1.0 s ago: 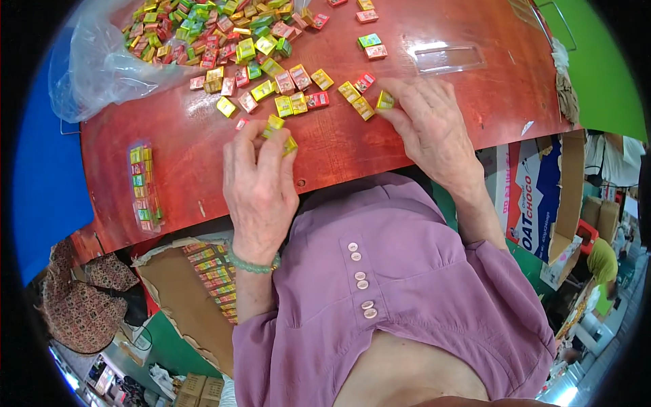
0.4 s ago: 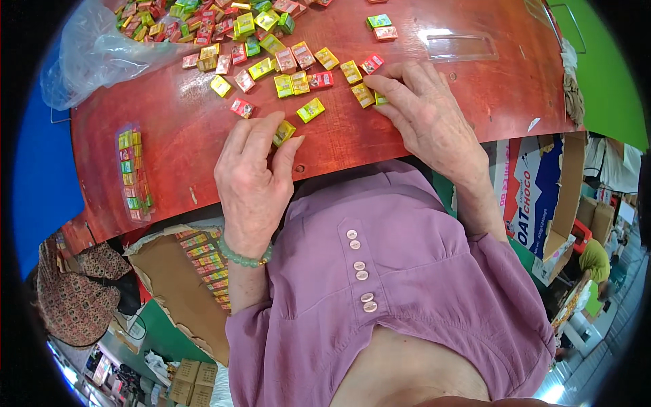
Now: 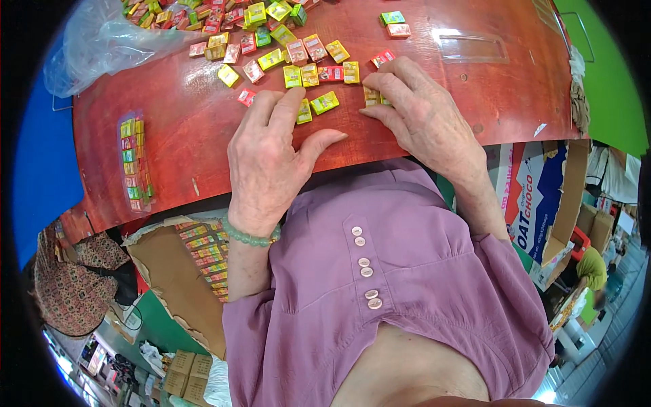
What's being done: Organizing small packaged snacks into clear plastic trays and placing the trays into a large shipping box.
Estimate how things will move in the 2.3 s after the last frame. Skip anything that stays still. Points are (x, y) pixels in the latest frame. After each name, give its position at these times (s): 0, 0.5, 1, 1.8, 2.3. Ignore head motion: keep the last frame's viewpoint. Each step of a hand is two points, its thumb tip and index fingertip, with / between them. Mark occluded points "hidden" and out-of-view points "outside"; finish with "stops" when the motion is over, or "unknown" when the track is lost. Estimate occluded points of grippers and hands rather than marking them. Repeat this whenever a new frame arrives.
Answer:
yellow-green snack packet: (303, 111) (321, 118) (318, 115) (312, 112) (312, 112)
red snack packet: (247, 98) (247, 98) (247, 98) (265, 104) (296, 117)
yellow snack packet: (386, 99) (380, 103) (373, 107) hidden hidden
golden yellow snack packet: (371, 96) (354, 102) (360, 102) hidden hidden
left hand: (324, 126)/(301, 94) (319, 127)/(320, 100) (318, 129)/(314, 99) (266, 118)/(258, 91) (283, 134)/(293, 94)
right hand: (370, 110)/(367, 82) (352, 115)/(350, 90) (358, 114)/(351, 84) (343, 126)/(331, 97) (343, 124)/(329, 95)

